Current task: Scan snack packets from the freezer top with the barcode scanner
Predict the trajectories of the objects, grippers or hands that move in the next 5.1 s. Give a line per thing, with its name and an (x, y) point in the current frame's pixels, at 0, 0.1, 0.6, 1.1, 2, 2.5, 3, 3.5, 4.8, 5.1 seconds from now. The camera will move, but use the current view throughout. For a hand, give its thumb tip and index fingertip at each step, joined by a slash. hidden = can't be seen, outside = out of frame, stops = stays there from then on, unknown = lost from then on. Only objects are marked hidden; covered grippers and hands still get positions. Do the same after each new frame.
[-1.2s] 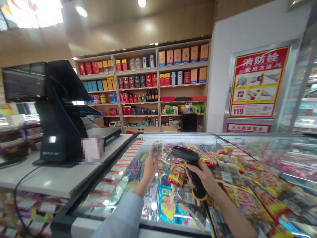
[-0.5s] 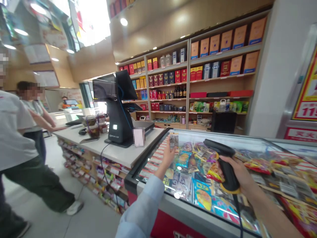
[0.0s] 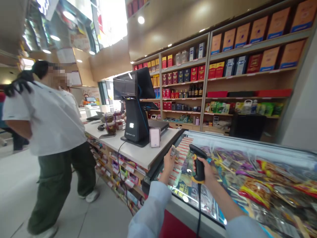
black and yellow barcode scanner: (199, 161) (197, 162) (198, 164) (201, 162) (257, 177) (310, 191) (308, 192) (305, 194) (315, 196) (313, 193)
small clear brown snack packet: hidden hidden hidden hidden hidden (227, 162) (230, 160) (240, 155) (248, 155) (247, 154)

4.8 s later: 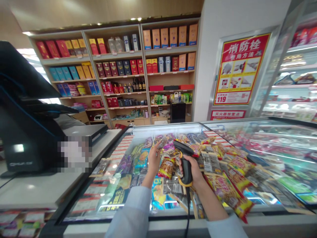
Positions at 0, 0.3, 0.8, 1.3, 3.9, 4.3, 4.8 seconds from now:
black and yellow barcode scanner: (185, 160) (185, 159) (184, 159) (139, 175) (188, 181) (189, 187) (188, 189)
small clear brown snack packet: (160, 143) (160, 143) (145, 141) (96, 175) hidden (86, 194) (86, 194)
yellow and red snack packet: (167, 167) (167, 167) (167, 167) (167, 167) (167, 167) (157, 163) (157, 161)
left hand: (160, 149)/(160, 142) (159, 150)/(160, 142) (146, 150)/(142, 140) (99, 183)/(94, 173) (169, 176)/(157, 163) (162, 171)/(150, 159) (159, 171)/(149, 158)
right hand: (183, 155)/(182, 159) (182, 155)/(180, 158) (180, 155)/(179, 158) (137, 170)/(136, 175) (183, 180)/(183, 180) (185, 182)/(184, 181) (184, 184)/(182, 183)

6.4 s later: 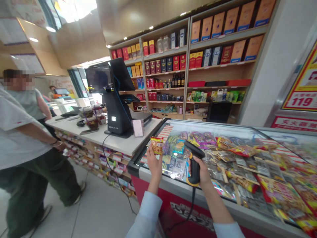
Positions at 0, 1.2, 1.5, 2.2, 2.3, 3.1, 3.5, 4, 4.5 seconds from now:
black and yellow barcode scanner: (195, 161) (173, 165) (202, 176) (249, 186) (247, 185) (251, 190) (246, 190) stops
yellow and red snack packet: (157, 146) (145, 152) (142, 153) stops
clear dark snack packet with tan edges: hidden hidden hidden (212, 172) (212, 172) (206, 148) (205, 147) (197, 143) (199, 143)
left hand: (160, 151)/(151, 143) (148, 154)/(143, 146) (158, 154)/(153, 145) (210, 181)/(212, 164) (208, 181)/(211, 164) (209, 155)/(201, 142) (208, 154)/(197, 140) (202, 151)/(190, 140) (203, 151)/(198, 141)
right hand: (193, 156)/(190, 159) (173, 157)/(171, 162) (200, 168)/(198, 173) (246, 180)/(244, 183) (244, 179)/(242, 182) (250, 183)/(242, 183) (244, 183)/(238, 184) (241, 184)/(235, 185) (241, 184)/(236, 186)

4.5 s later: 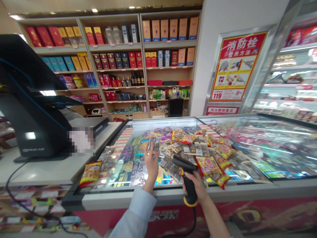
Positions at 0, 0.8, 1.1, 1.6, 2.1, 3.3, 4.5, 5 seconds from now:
black and yellow barcode scanner: (187, 176) (187, 176) (187, 176) (179, 169) (129, 154) (123, 157) (200, 142) (199, 145)
clear dark snack packet with tan edges: (154, 143) (156, 143) (156, 143) (133, 144) (98, 153) (102, 160) hidden hidden
left hand: (158, 151)/(153, 142) (159, 152)/(156, 142) (159, 152)/(156, 142) (139, 151)/(131, 141) (103, 159)/(96, 149) (101, 163)/(97, 159) (175, 145)/(172, 139) (178, 152)/(176, 144)
right hand: (184, 172)/(183, 175) (185, 172)/(183, 176) (185, 171)/(183, 174) (177, 164)/(174, 165) (128, 149)/(127, 154) (123, 152)/(122, 156) (198, 140)/(198, 142) (195, 142)/(196, 145)

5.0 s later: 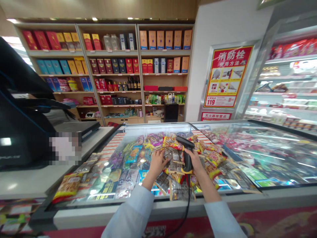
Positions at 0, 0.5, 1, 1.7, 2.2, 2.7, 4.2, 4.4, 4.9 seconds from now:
black and yellow barcode scanner: (187, 152) (188, 153) (189, 155) (188, 153) (165, 152) (117, 170) (137, 162) (161, 154) (196, 149)
small clear dark snack packet: (166, 153) (162, 148) (158, 147) (158, 145) (113, 149) (83, 159) hidden hidden hidden
left hand: (168, 159)/(166, 150) (162, 153)/(159, 145) (158, 151)/(156, 146) (158, 151)/(158, 145) (117, 155)/(113, 150) (81, 163)/(75, 155) (104, 155)/(105, 152) (129, 151)/(127, 148) (161, 151)/(158, 148)
right hand: (183, 149)/(184, 153) (185, 149)/(185, 153) (188, 152)/(184, 153) (187, 150)/(185, 155) (163, 149)/(162, 154) (115, 166)/(113, 173) (135, 159)/(134, 162) (159, 151)/(159, 154) (194, 147)/(192, 149)

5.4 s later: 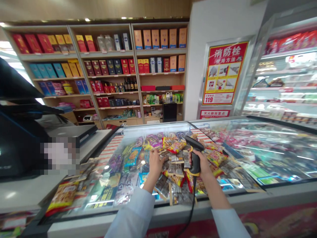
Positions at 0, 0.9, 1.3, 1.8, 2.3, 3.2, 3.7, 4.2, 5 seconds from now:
black and yellow barcode scanner: (195, 153) (196, 154) (193, 158) (190, 161) (190, 161) (128, 167) (119, 176) (110, 185) (118, 182)
clear dark snack packet with tan edges: (163, 155) (163, 157) (151, 140) (146, 137) (146, 137) (76, 165) (82, 168) (82, 168) (81, 170)
left hand: (164, 158)/(159, 151) (161, 153)/(161, 151) (151, 146)/(144, 140) (148, 145)/(143, 139) (148, 145)/(143, 138) (81, 167)/(80, 162) (82, 170)/(84, 166) (83, 170)/(86, 164) (80, 174)/(84, 165)
right hand: (193, 150)/(192, 153) (193, 151)/(192, 152) (191, 154)/(189, 156) (188, 159)/(187, 159) (187, 158)/(185, 158) (125, 164)/(126, 168) unknown

